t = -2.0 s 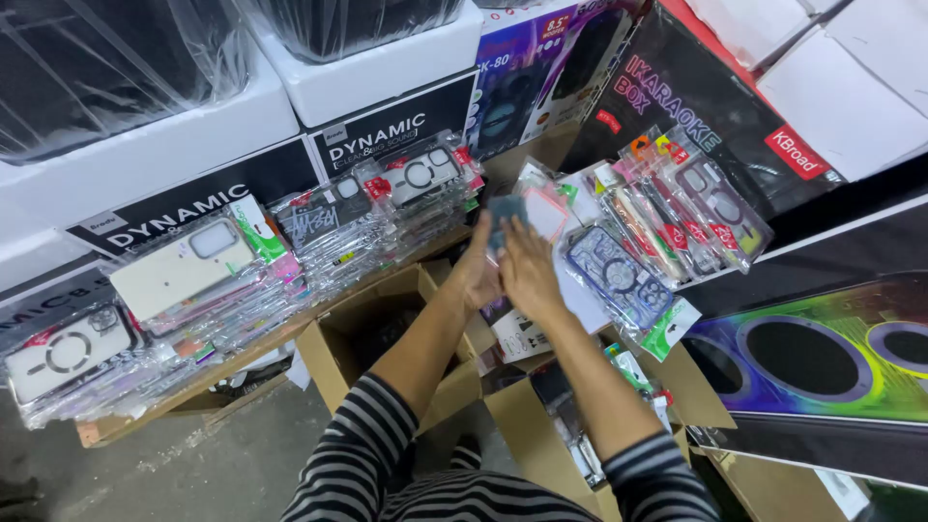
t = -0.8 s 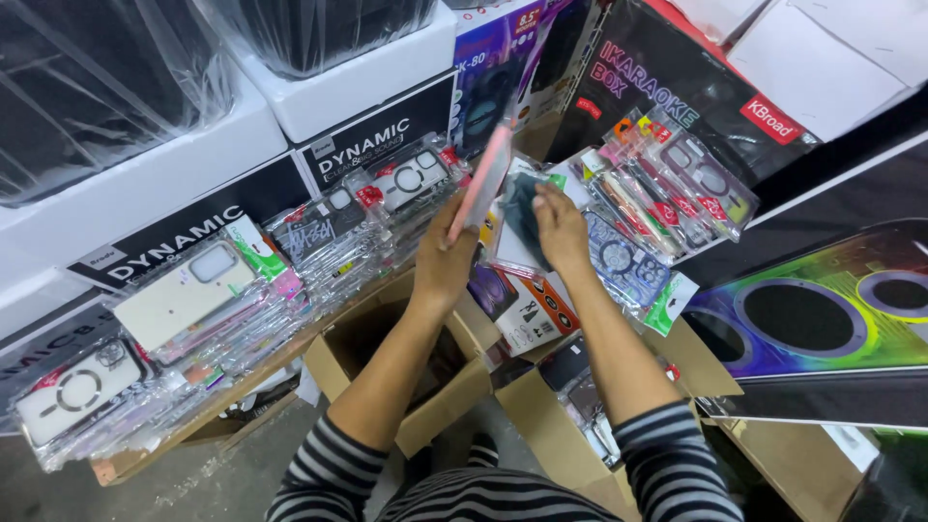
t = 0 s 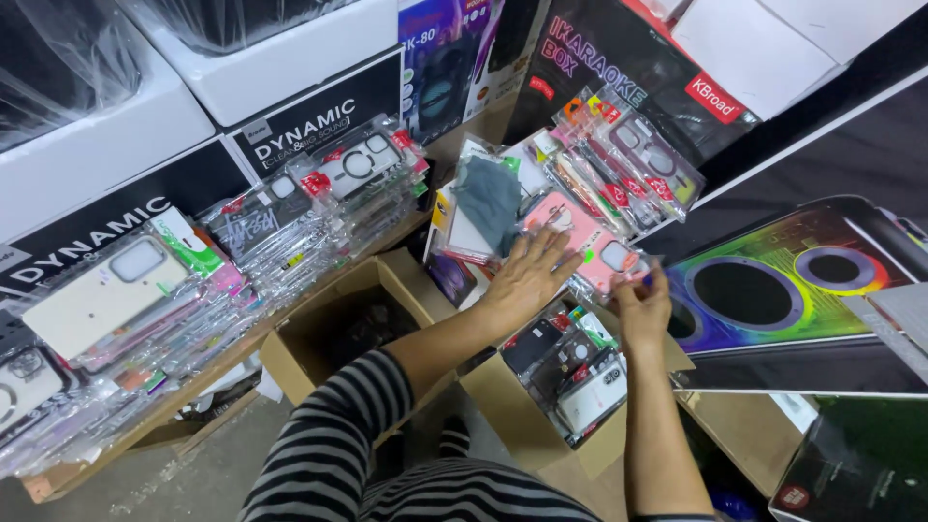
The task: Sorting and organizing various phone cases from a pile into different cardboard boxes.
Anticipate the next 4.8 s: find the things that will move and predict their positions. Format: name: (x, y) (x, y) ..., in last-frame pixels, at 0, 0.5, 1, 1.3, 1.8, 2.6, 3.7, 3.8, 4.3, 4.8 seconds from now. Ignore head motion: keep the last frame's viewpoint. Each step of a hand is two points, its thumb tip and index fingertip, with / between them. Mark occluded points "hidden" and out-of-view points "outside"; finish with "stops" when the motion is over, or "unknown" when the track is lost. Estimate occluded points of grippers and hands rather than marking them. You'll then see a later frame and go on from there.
gray-blue cleaning cloth: (489, 199) (489, 199) (451, 203) (448, 212) (465, 163) (515, 187) (448, 235) (472, 194) stops
packaged pink phone case: (583, 241) (570, 233) (510, 247) (510, 247) (510, 247) (510, 247) (510, 247) (510, 247) hidden hidden
packaged clear phone case with barcode: (471, 229) (471, 229) (442, 234) (447, 194) (440, 219) (448, 193) (365, 234) (401, 242) (562, 242) (578, 241)
left hand: (558, 278)/(579, 256) (556, 256)/(570, 244) (438, 247)/(400, 218) (437, 246)/(420, 218) (427, 246)/(417, 219) (460, 249)/(441, 206) (314, 234)/(346, 248) (326, 238)/(358, 253) (503, 234)/(496, 205) (544, 224)/(542, 192)
right hand: (616, 278)/(652, 263) (624, 288)/(647, 268) (469, 218)/(456, 192) (446, 248)/(433, 221) (457, 195)/(445, 161) (524, 200)/(515, 176) (446, 193)/(442, 171) (458, 179)/(449, 164) (617, 270)/(623, 269) (583, 287)/(662, 267)

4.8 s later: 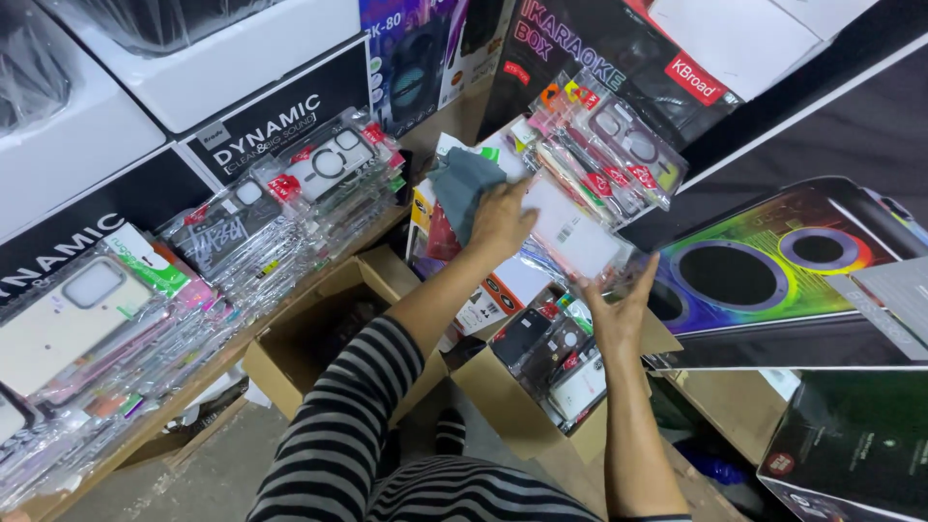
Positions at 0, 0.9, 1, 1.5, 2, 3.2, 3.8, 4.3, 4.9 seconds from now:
gray-blue cleaning cloth: (464, 186) (464, 186) (464, 186) (415, 222) (433, 163) (408, 209) (425, 155) (424, 160) (453, 167)
packaged red phone case with bows: (442, 232) (442, 232) (436, 240) (426, 194) (421, 235) (420, 177) (423, 221) (355, 189) (554, 211)
left hand: (533, 214)/(530, 181) (439, 220)/(407, 180) (440, 233)/(402, 205) (420, 250)/(419, 234) (415, 246)/(407, 239) (382, 235)/(369, 224) (406, 234)/(399, 213) (325, 245)/(321, 216) (511, 225)/(526, 210)
right hand: (577, 277)/(656, 253) (602, 259)/(629, 230) (534, 244)/(536, 217) (426, 256)/(406, 230) (431, 179)/(424, 163) (417, 238)/(401, 213) (419, 181)/(418, 155) (426, 172)/(422, 162) (581, 252)/(617, 232)

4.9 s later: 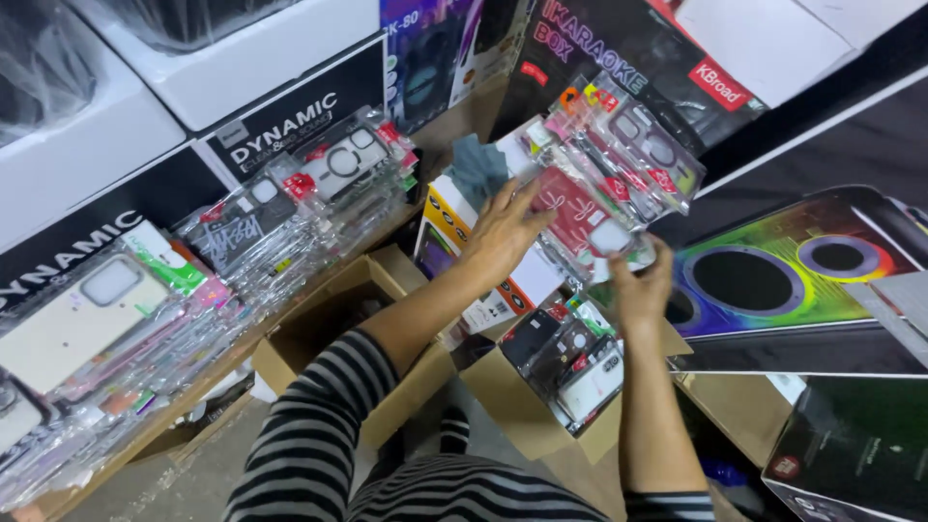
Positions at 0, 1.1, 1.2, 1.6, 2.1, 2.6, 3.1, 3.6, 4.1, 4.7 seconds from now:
gray-blue cleaning cloth: (477, 168) (485, 180) (485, 180) (471, 202) stops
packaged red phone case with bows: (577, 215) (573, 220) (571, 216) (565, 229) stops
bundle of packaged phone cases: hidden hidden hidden hidden hidden (316, 347) (316, 347) (316, 347) (341, 336) (341, 328)
left hand: (534, 229)/(550, 213) (513, 207)/(467, 175) (510, 206)/(465, 175) (473, 209)/(444, 187) (353, 356)/(352, 340) (289, 404)/(295, 389) (301, 397)/(310, 379) (307, 375)/(317, 361) (319, 350)/(330, 339) (308, 343)/(323, 330)
right hand: (603, 257)/(641, 238) (664, 258)/(613, 249) (662, 256)/(612, 248) (646, 286)/(611, 282) (493, 353)/(479, 350) (384, 384)/(380, 378) (326, 403)/(335, 390) (332, 374)/(342, 368) (341, 355)/(365, 340) (364, 346)/(372, 334)

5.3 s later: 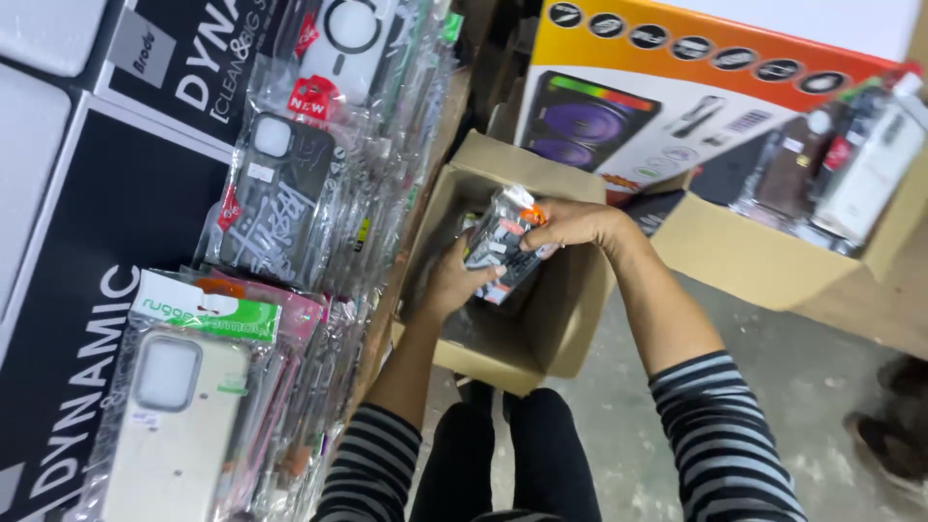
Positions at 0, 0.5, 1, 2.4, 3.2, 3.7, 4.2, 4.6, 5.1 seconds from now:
bundle of packaged phone cases: (502, 242) (495, 221) (498, 204) (468, 174) (476, 161) (656, 163) (734, 182) (683, 170) (644, 123)
packaged gray case with orange tag: hidden hidden hidden (651, 224) (697, 151) (767, 58) (742, 34) (676, 37) outside
packaged translucent white phone case: hidden hidden hidden (561, 228) (566, 175) (693, 207) (719, 199) (699, 190) (687, 115)
left hand: (507, 274)/(475, 232) (487, 255)/(461, 243) (494, 246)/(470, 230) (487, 241)/(446, 228) (456, 184)/(467, 177) (628, 106)/(600, 138) (584, 176)/(639, 134) (664, 159)/(628, 152) (612, 168)/(584, 154)
right hand: (522, 248)/(515, 236) (522, 254)/(526, 247) (543, 225)/(546, 210) (684, 277)/(675, 249) (719, 242)/(710, 198) outside outside (804, 4)/outside unknown

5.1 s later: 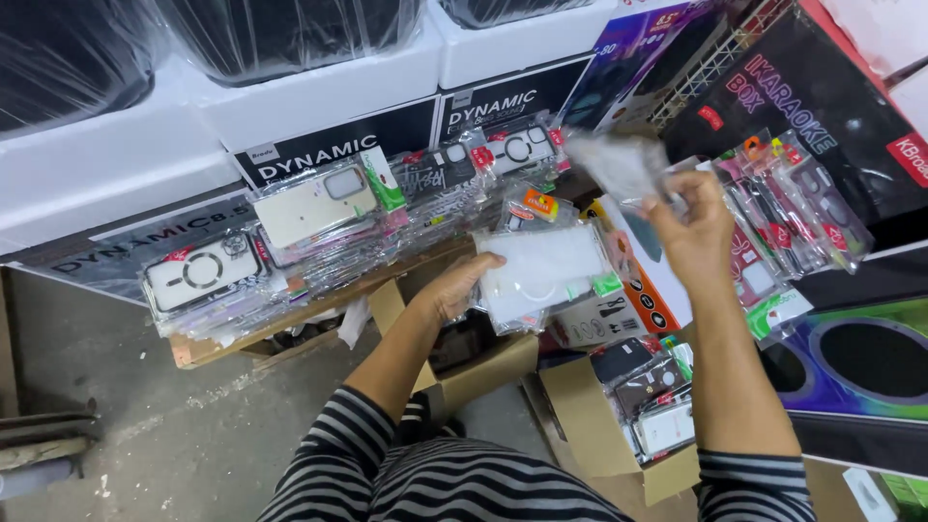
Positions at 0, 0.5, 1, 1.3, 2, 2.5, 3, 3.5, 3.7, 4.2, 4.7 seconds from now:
gray-blue cleaning cloth: (642, 232) (642, 232) (642, 232) (642, 232) (642, 232) (642, 232) (640, 179) (700, 182) (771, 224) (764, 240) (648, 195)
bundle of packaged phone cases: (528, 261) (533, 236) (550, 252) (535, 272) (539, 269) (556, 258) (535, 227) (625, 204) (659, 203) (674, 208) (659, 235)
packaged gray case with orange tag: (621, 167) (565, 229) (592, 272) (587, 286) (563, 277) (575, 264) (541, 229) (618, 204) (652, 200) (657, 200) (670, 171)
left hand: (506, 260)/(506, 262) (514, 255)/(514, 249) (503, 225)/(526, 238) (528, 254)/(535, 261) (555, 253)/(538, 254) (587, 278)/(548, 236) (552, 247)/(512, 216) (643, 218)/(589, 184) (673, 210)/(626, 175) (656, 220)/(623, 189) (639, 231)/(631, 200)
right hand: (642, 203)/(669, 184) (646, 260)/(665, 248) (597, 267)/(603, 259) (588, 282)/(597, 266) (591, 258)/(597, 268) (585, 249)/(604, 255) (631, 209)/(637, 176) (716, 193)/(723, 167) (787, 231)/(801, 204) (774, 247)/(779, 225) (658, 222)/(647, 192)

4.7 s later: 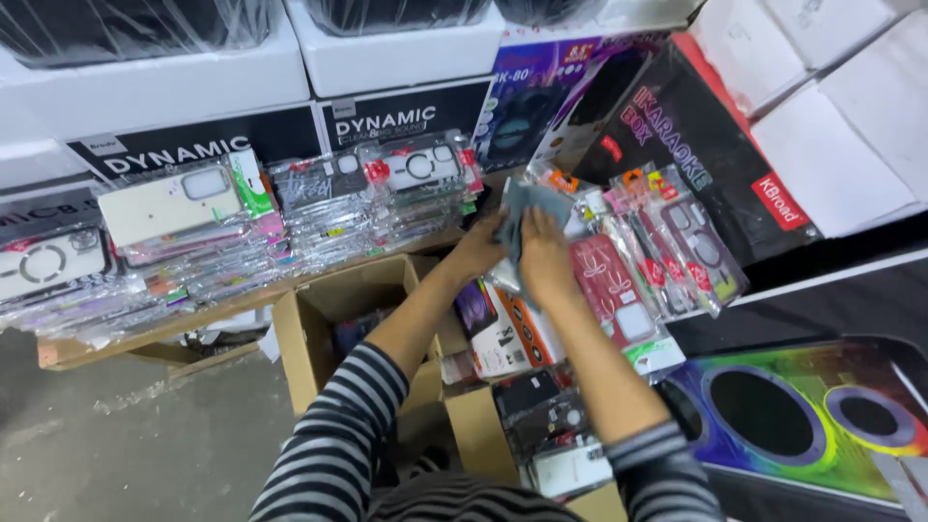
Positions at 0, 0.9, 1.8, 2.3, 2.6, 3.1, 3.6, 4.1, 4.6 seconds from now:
gray-blue cleaning cloth: (531, 215) (566, 279) (544, 250) (560, 199) (570, 201) (554, 217) (554, 217) (554, 217) (534, 220)
packaged gray case with orange tag: (548, 191) (552, 215) (529, 223) (526, 238) (524, 198) (621, 302) (763, 256) (735, 235) (710, 230)
packaged translucent white phone case: hidden hidden hidden hidden (569, 178) (569, 178) (569, 178) (569, 178) (532, 256)
left hand: (513, 250)/(515, 219) (527, 244)/(515, 193) (514, 194)/(539, 219) (519, 209)/(532, 225) (499, 176)/(524, 193) (579, 325)/(612, 293) (718, 251)/(748, 236) (703, 229)/(735, 214) (518, 256)/(496, 215)
right hand: (534, 242)/(524, 211) (582, 282)/(579, 264) (567, 265)/(566, 235) (551, 206)/(553, 199) (583, 209)/(581, 185) (677, 287)/(675, 263) (815, 307)/(844, 300) (730, 292)/(752, 274) (542, 221)/(557, 189)

